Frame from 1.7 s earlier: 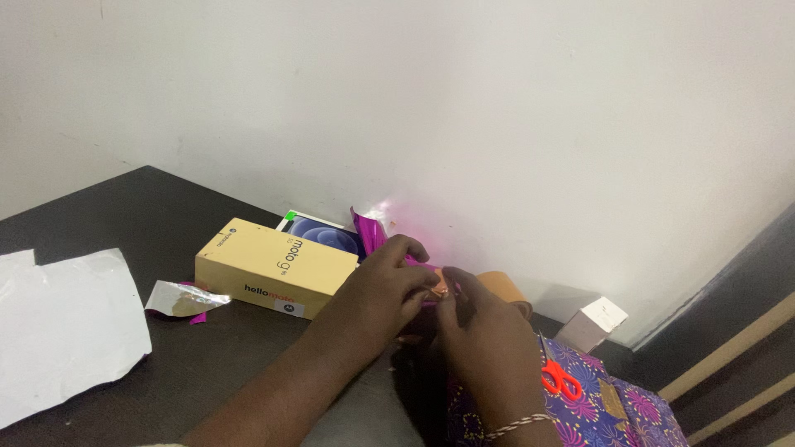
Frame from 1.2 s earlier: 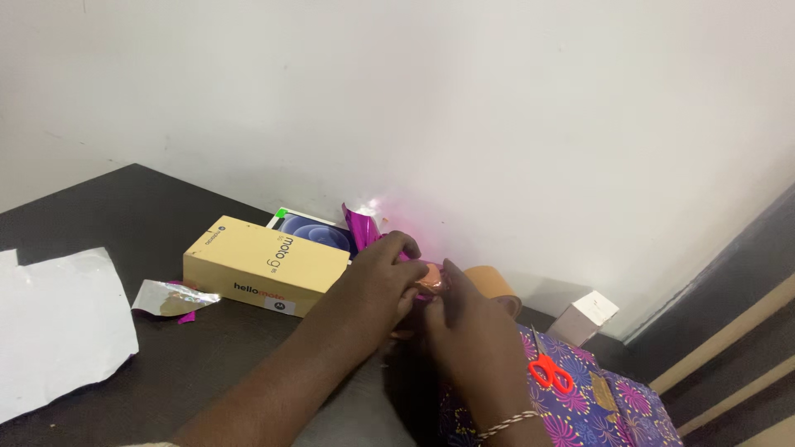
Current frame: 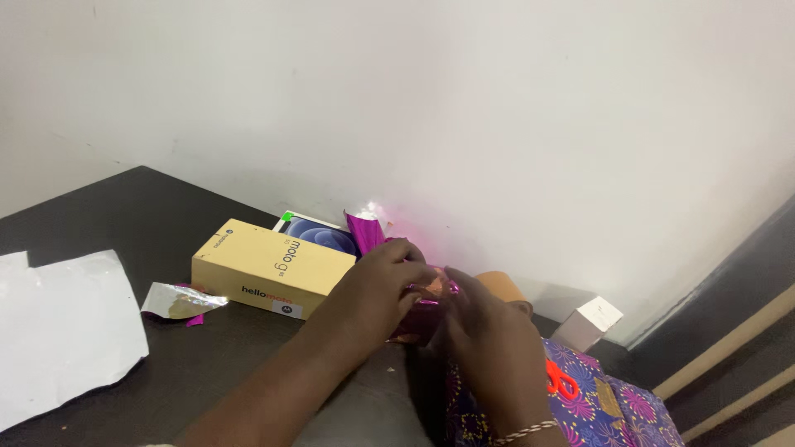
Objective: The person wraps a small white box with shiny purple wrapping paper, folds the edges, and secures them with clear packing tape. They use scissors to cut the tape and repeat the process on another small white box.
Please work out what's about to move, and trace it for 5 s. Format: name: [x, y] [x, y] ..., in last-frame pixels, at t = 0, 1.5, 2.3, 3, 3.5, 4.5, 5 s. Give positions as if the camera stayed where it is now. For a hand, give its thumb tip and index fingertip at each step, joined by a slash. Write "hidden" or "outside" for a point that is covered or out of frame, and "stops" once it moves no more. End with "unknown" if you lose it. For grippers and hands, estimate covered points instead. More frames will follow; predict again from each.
small box wrapped in shiny purple paper: [424, 305] [407, 304] [420, 326] [422, 326] [425, 319] [431, 315] [423, 304]
left hand: [417, 296]/[436, 272] [387, 245]/[384, 231] [414, 311]/[404, 293] [419, 309]/[413, 302] [423, 315]/[419, 304] [436, 324]/[436, 304] [412, 268]/[407, 261]
right hand: [450, 307]/[452, 267] [431, 307]/[443, 270] [455, 302]/[472, 274] [453, 330]/[442, 312] [462, 317]/[446, 307] [455, 312]/[448, 311] [472, 296]/[467, 283]

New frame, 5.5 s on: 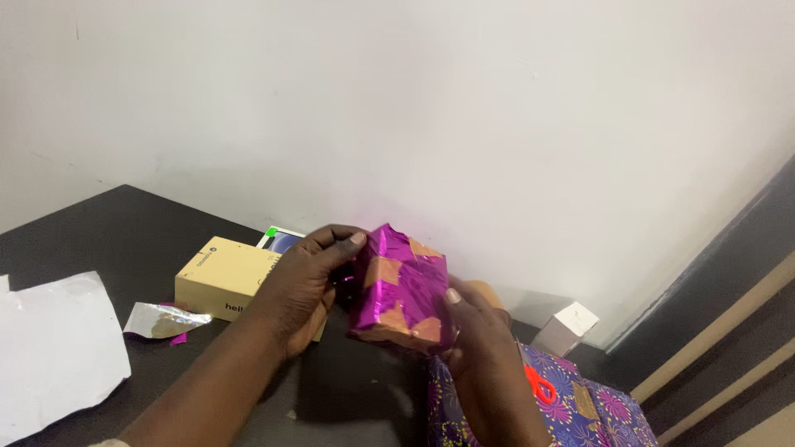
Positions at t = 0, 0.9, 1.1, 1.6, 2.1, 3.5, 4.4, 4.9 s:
small box wrapped in shiny purple paper: [402, 289] [572, 291] [651, 362] [590, 409] [577, 404] stops
purple and silver foil wrapping sheet: [347, 276] [347, 276] [347, 276] [347, 276] [347, 276] [363, 281] [356, 274] [337, 318]
left hand: [361, 238]/[366, 243] [381, 254]/[398, 268] [382, 259]/[396, 273] [391, 268]/[396, 279] [348, 250]/[338, 250] [282, 357]/[291, 344] [273, 347]/[280, 340] [215, 326]/[216, 327]
right hand: [455, 289]/[432, 282] [607, 303]/[615, 275] [618, 374]/[689, 337] [654, 407]/[662, 419] [659, 394]/[666, 401] [367, 328]/[391, 309] [364, 313]/[381, 301] [342, 406]/[331, 402]

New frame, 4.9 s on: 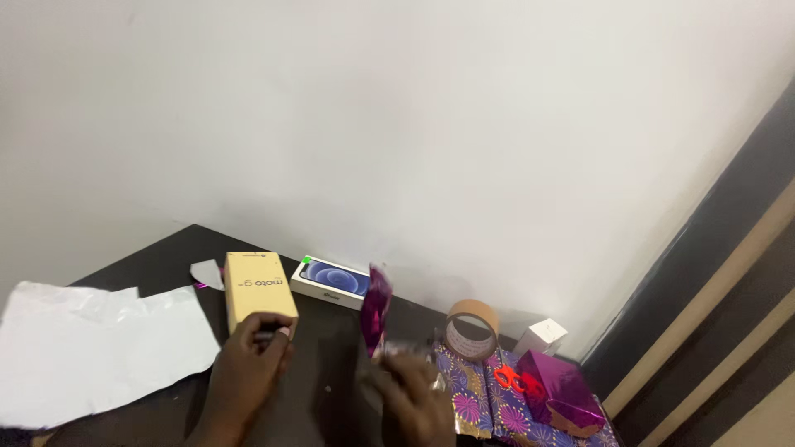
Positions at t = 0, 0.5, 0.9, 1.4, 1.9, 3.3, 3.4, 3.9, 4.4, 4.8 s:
purple and silver foil wrapping sheet: [376, 313] [318, 431] outside outside outside [308, 438] [304, 436] [283, 431] [297, 412] [292, 418]
left hand: [288, 327]/[286, 329] [299, 412]/[282, 431] [285, 438]/[280, 433] [265, 438]/[262, 424] outside/[253, 413] [220, 437]/[217, 417] [220, 437]/[216, 394] [210, 442]/[205, 424] [229, 429]/[216, 416] [229, 432]/[215, 425]
right hand: [379, 379]/[372, 376] outside outside/[354, 444] [383, 442]/[391, 415] outside outside/[372, 445] outside [448, 399]/[455, 388] [525, 313]/[538, 327] [540, 325]/[562, 341]

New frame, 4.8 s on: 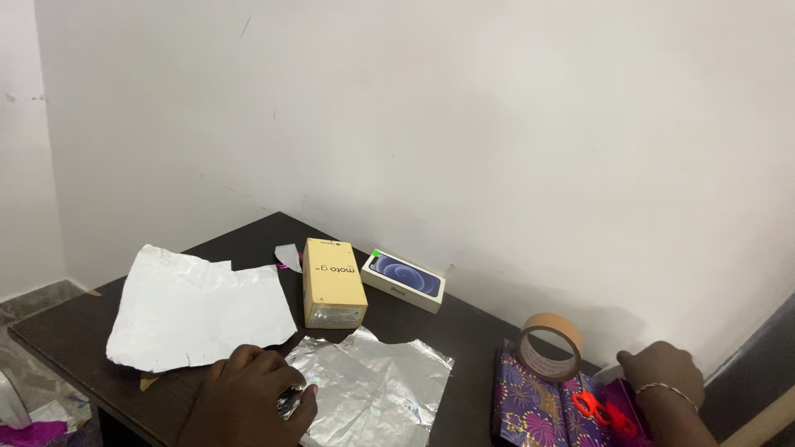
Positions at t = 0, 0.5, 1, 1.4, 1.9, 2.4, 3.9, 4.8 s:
purple and silver foil wrapping sheet: [369, 390] [369, 398] [334, 406] [339, 396] [335, 399] [335, 399] [418, 383] [387, 390]
small white box: [611, 371] [586, 285] [374, 397] [379, 393] [383, 387] [387, 387] [422, 341] [427, 349]
left hand: [309, 397]/[295, 390] outside/[328, 415] outside outside outside outside [402, 351]/[400, 341] [405, 373]/[403, 340]
right hand: [615, 355]/[641, 377] [612, 322]/[627, 312] [423, 365]/[414, 362] [419, 366]/[414, 361] [425, 359]/[421, 351] [395, 375]/[414, 340] [440, 350]/[428, 342] [443, 357]/[434, 349]

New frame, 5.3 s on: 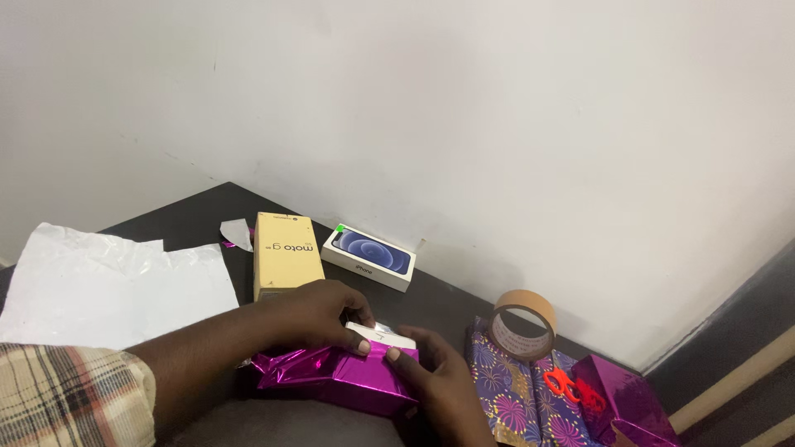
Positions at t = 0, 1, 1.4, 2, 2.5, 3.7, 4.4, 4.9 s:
purple and silver foil wrapping sheet: [345, 375] [327, 364] [322, 352] [369, 300] [367, 300] [331, 295] [338, 306] [359, 300]
small white box: [380, 341] [380, 340] [379, 341] [390, 328] hidden [368, 329] [375, 339] [371, 346]
left hand: [364, 354]/[367, 327] [262, 300]/[246, 302] [328, 395]/[325, 419] [347, 332]/[313, 324] [346, 332]/[336, 318] [334, 338]/[336, 322] [343, 349]/[344, 322] [346, 363]/[348, 319]
right hand: [392, 351]/[395, 333] [397, 346]/[396, 334] [390, 345]/[394, 339] [388, 345]/[391, 343] [394, 347]/[391, 333] [381, 351]/[387, 328] [383, 364]/[386, 351] [386, 378]/[388, 338]

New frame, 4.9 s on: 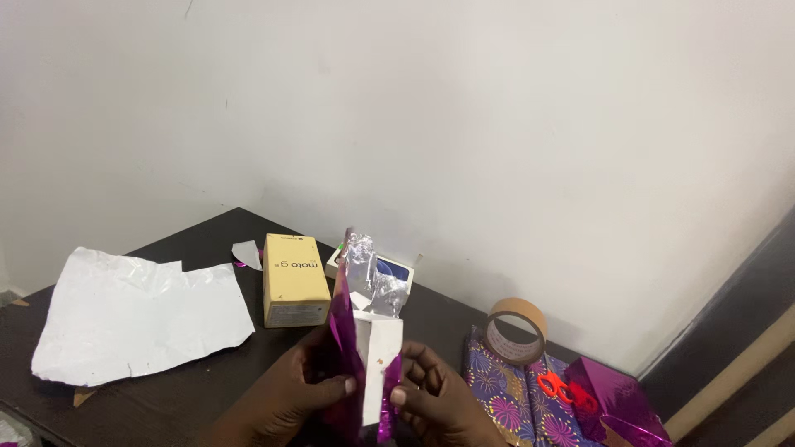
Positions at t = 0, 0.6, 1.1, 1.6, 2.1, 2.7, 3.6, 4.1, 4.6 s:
purple and silver foil wrapping sheet: [366, 317] [395, 315] [393, 312] [403, 318] [415, 347] [411, 345] [395, 337] [404, 352] [407, 358]
small white box: [379, 360] [377, 355] [385, 345] [386, 344] [409, 384] [401, 382] [367, 325] [378, 335] [383, 342]
left hand: [356, 376]/[356, 335] [353, 366]/[353, 353] [372, 382]/[364, 347] [366, 370]/[366, 339] [374, 395]/[383, 374] [373, 396]/[382, 373] [348, 359]/[365, 353] [352, 359]/[368, 362] [358, 369]/[370, 368]
right hand: [394, 390]/[394, 352] [378, 393]/[392, 361] [379, 377]/[388, 355] [397, 366]/[396, 364] [435, 332]/[433, 347] [477, 335]/[455, 336] [450, 326]/[428, 326] [442, 324]/[423, 325] [446, 342]/[437, 334]

